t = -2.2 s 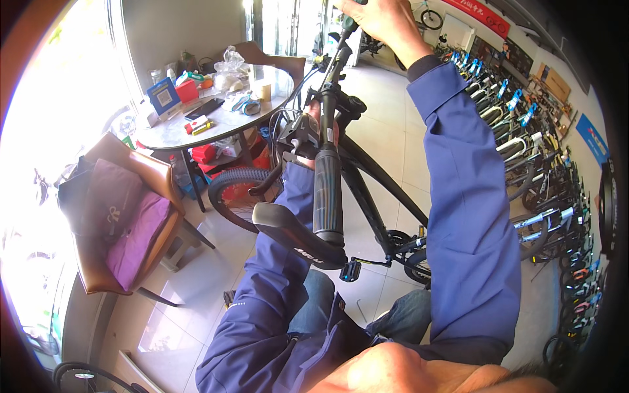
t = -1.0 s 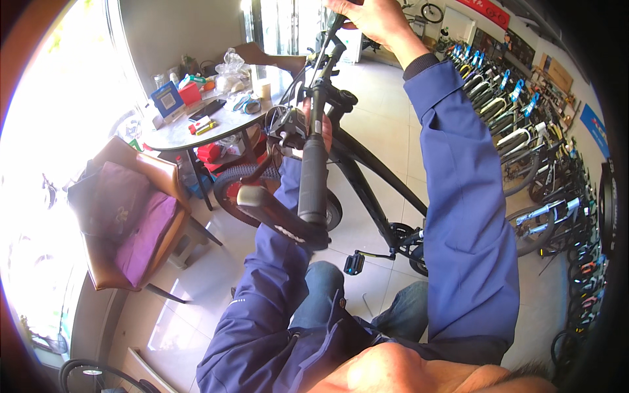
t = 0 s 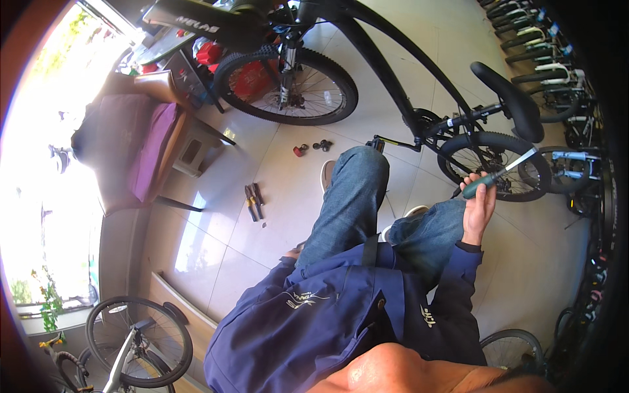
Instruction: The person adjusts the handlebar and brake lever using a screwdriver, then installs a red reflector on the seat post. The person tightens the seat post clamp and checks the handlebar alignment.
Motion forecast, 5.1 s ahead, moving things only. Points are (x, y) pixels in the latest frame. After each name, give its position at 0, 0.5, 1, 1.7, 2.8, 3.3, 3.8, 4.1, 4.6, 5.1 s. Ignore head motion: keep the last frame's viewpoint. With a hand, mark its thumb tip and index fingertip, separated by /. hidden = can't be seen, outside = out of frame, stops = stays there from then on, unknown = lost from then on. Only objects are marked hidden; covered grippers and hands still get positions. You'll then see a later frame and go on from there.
green-handled screwdriver: (493, 178) (489, 187) (495, 198) (495, 180) (496, 181) (495, 181) (488, 208) (469, 197) (486, 219) (479, 206)
small black axle nut cap: hidden hidden hidden hidden (311, 161) (318, 151) (328, 135) (433, 178) (472, 211) hidden
left hand: (306, 250)/(302, 250) (305, 229)/(303, 230) (310, 164)/(306, 161) (310, 153)/(311, 152) (316, 164)/(310, 161) (330, 147)/(329, 147) (323, 134)/(320, 130) (431, 182)/(432, 172) (470, 193)/(467, 192) (482, 109)/(479, 87)
right hand: (484, 185)/(484, 172) (479, 199)/(477, 184) (486, 210)/(483, 197) (484, 190)/(482, 186) (483, 193)/(482, 188) (483, 192)/(482, 189) (496, 211)/(481, 209) (455, 200)/(458, 190) (476, 217)/(476, 212) (487, 198)/(482, 198)

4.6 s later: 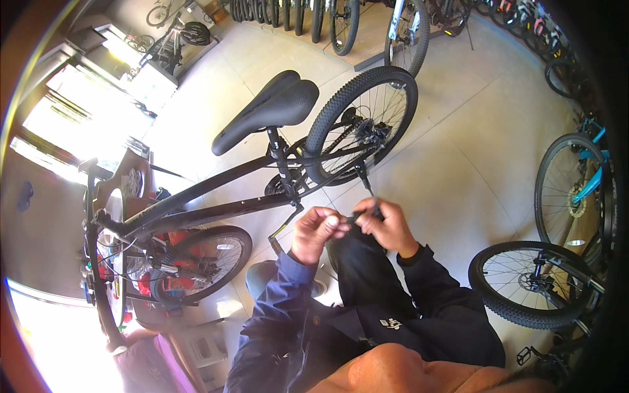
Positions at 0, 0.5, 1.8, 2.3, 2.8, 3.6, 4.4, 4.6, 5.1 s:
black mountain bike: (231, 195) (231, 199) (239, 197) (243, 197) (252, 196) (255, 194) (239, 196) stops
green-handled screwdriver: (374, 204) (394, 164) (393, 155) (400, 158) (415, 148) (407, 160) (417, 170) (395, 167) (326, 198)
small black axle nut cap: (352, 220) hidden (386, 148) (390, 149) hidden hidden hidden hidden hidden
left hand: (330, 217)/(332, 213) (274, 142)/(252, 134) (286, 132)/(275, 134) (286, 131)/(276, 137) (289, 132)/(277, 139) (288, 132)/(278, 138) (273, 161)/(268, 155) (280, 178)/(282, 169) (259, 66)/(259, 68)
right hand: (361, 218)/(359, 213) (391, 151)/(389, 156) (392, 143)/(390, 146) (399, 146)/(394, 152) (413, 144)/(414, 147) (401, 153)/(406, 160) (427, 173)/(421, 169) (403, 160)/(395, 157) (330, 195)/(326, 191)

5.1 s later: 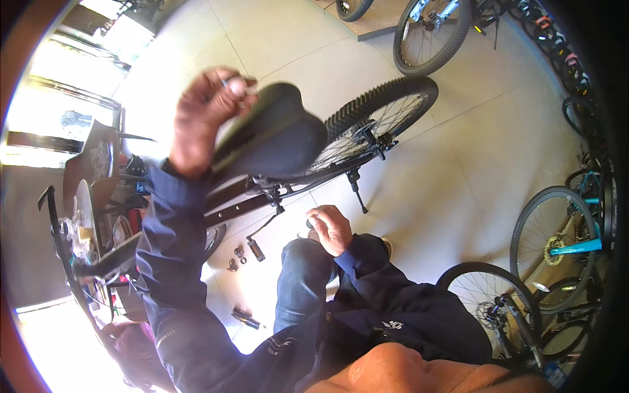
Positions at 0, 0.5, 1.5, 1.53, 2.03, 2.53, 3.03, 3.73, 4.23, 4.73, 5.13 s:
black mountain bike: (221, 206) (210, 228) (241, 228) (242, 227) (237, 222) (241, 224) (237, 235) stops
green-handled screwdriver: (311, 223) (428, 191) (354, 128) (353, 126) (351, 129) (401, 98) (383, 75) (369, 85) (365, 105) (367, 108) (357, 88)
black plastic axle protector disc: hidden hidden (365, 145) (365, 145) (316, 130) (273, 120) (239, 114) stops
left hand: (236, 84)/(238, 79) (272, 131)/(262, 121) (306, 124)/(302, 123) (305, 122)/(301, 120) (305, 114)/(302, 110) (307, 112)/(304, 107) (334, 118)/(331, 121) (363, 140)/(359, 145) (365, 142)/(360, 146) (365, 145)/(362, 148) (320, 146)/(323, 147)
right hand: (315, 219)/(312, 215) (426, 195)/(421, 198) (357, 135)/(359, 129) (359, 132)/(359, 127) (349, 134)/(356, 129) (375, 88)/(386, 96) (373, 68)/(372, 76) (386, 83)/(377, 83) (380, 98)/(381, 101) (380, 98)/(382, 103) (373, 98)/(376, 101)

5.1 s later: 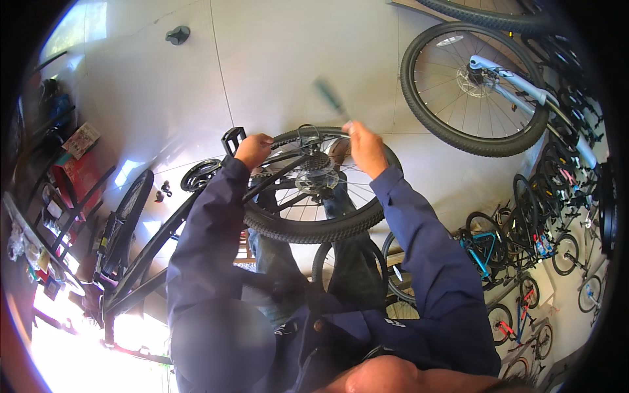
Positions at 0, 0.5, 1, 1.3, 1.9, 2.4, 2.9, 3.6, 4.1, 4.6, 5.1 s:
black mountain bike: (180, 231) (180, 231) (180, 231) (180, 231) (163, 232) (177, 238) (179, 236) (162, 200) (152, 207) (163, 193) (150, 185)
green-handled screwdriver: (339, 108) (330, 118) (333, 235) (323, 263) (315, 218) (312, 240) (318, 232) (370, 174) (369, 198) (370, 234) (370, 258)
left hand: (267, 149)/(269, 142) (221, 206)/(223, 190) (173, 297)/(185, 306) (226, 305)/(230, 298) (153, 337)/(152, 339) (177, 323)/(183, 323) (185, 321)/(189, 319) (161, 329)/(162, 328) (103, 330)/(93, 330) (82, 325)/(76, 327) (82, 330)/(79, 335)
right hand: (347, 141)/(348, 141) (339, 142)/(339, 142) (327, 257)/(324, 261) (311, 270)/(312, 279) (299, 230)/(302, 218) (302, 257)/(306, 238) (306, 244)/(309, 229) (358, 188)/(355, 180) (349, 216)/(353, 195) (314, 252)/(320, 229) (350, 253)/(350, 234)

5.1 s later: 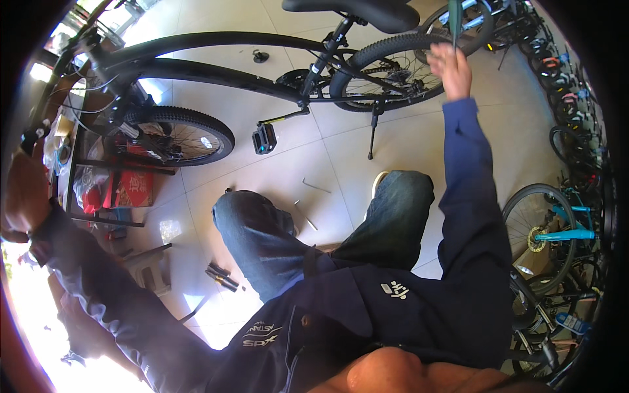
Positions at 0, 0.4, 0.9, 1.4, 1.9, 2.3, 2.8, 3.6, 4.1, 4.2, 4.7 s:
green-handled screwdriver: (455, 31) (453, 167) (407, 184) (369, 198) (370, 198) (359, 156) (334, 169) (331, 171) (334, 169) (335, 170) (339, 144)
black bicycle bell: (229, 190) (229, 190) (229, 190) (229, 190) (229, 190) (229, 190) (229, 190) (229, 190) (234, 199) (236, 199) (221, 212)
right hand: (448, 48)/(438, 46) (446, 170)/(440, 171) (407, 192)/(407, 194) (368, 204)/(363, 208) (369, 203)/(365, 207) (366, 166)/(367, 166) (340, 171)/(340, 171) (349, 169)/(349, 166) (344, 168)/(345, 165) (345, 169)/(346, 166) (344, 131)/(343, 131)

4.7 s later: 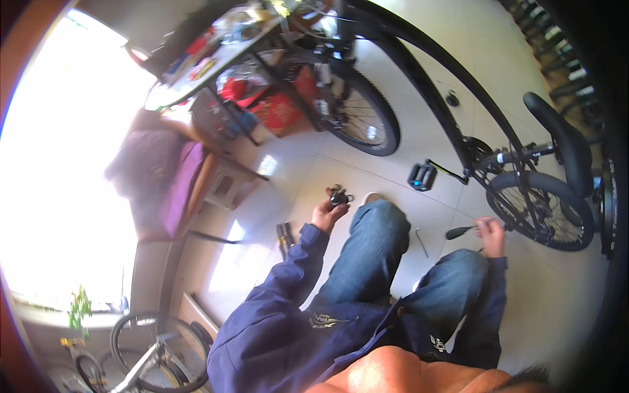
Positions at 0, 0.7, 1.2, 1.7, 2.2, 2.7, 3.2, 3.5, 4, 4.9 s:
green-handled screwdriver: (469, 229) (451, 218) (456, 221) (457, 218) (449, 223) (440, 222) (440, 221) (440, 231) (443, 232) (441, 223)
black bicycle bell: (339, 196) (428, 138) (437, 153) (441, 153) (446, 156) (438, 163) (429, 162) (419, 155) (422, 157) (425, 165)
left hand: (344, 204)/(345, 199) (430, 147)/(437, 152) (440, 162)/(448, 167) (441, 164)/(447, 169) (446, 169)/(448, 173) (439, 174)/(442, 177) (430, 172)/(436, 170) (419, 162)/(429, 161) (418, 163)/(430, 167) (424, 172)/(430, 169)
right hand: (480, 222)/(479, 221) (449, 181)/(443, 190) (450, 185)/(447, 199) (449, 186)/(447, 198) (442, 192)/(440, 189) (438, 199)/(434, 192) (432, 203)/(436, 207) (429, 202)/(428, 209) (430, 199)/(431, 210) (429, 206)/(431, 205)

